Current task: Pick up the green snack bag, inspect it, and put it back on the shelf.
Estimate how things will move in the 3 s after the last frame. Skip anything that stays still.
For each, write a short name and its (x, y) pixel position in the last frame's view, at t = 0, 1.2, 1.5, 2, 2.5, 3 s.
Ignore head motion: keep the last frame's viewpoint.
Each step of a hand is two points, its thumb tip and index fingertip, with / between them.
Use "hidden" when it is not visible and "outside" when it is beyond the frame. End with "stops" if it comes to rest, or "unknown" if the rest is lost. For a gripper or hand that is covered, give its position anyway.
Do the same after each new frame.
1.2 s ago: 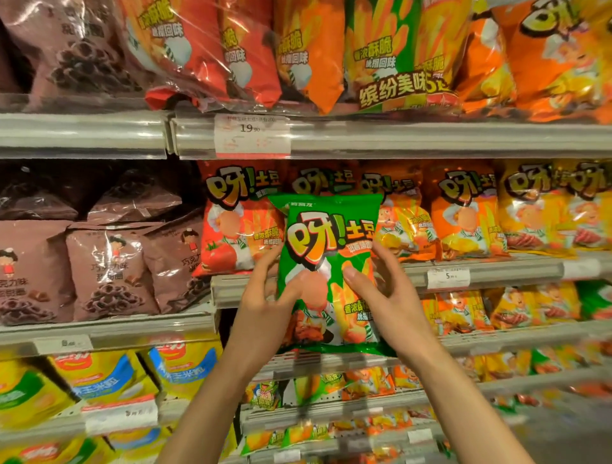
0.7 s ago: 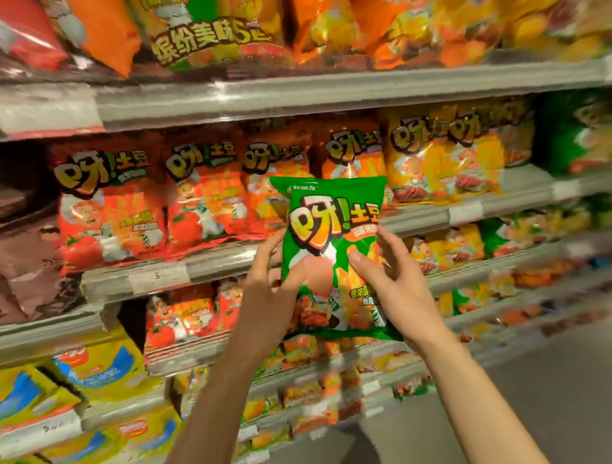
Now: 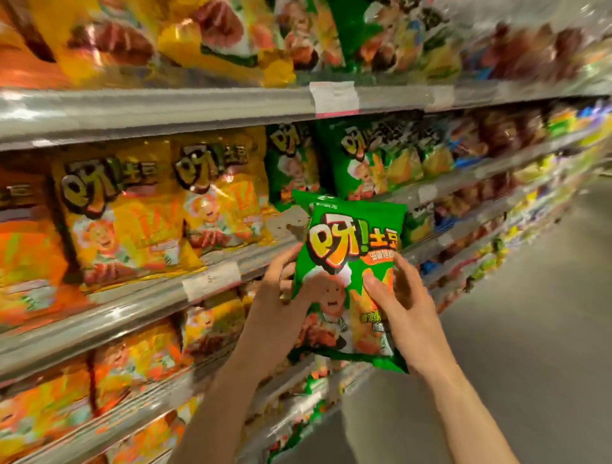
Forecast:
green potato snack bag: (349, 279) (352, 179) (324, 172) stops
left hand: (324, 271)/(315, 243) (345, 178)/(316, 164) (324, 172)/(287, 151) (317, 174)/(293, 156) (328, 168)/(294, 141) (327, 171)/(290, 146)
right hand: (367, 277)/(384, 244) (366, 171)/(350, 154) (335, 160)/(327, 145) (347, 180)/(355, 150) (353, 173)/(364, 144) (354, 173)/(364, 142)

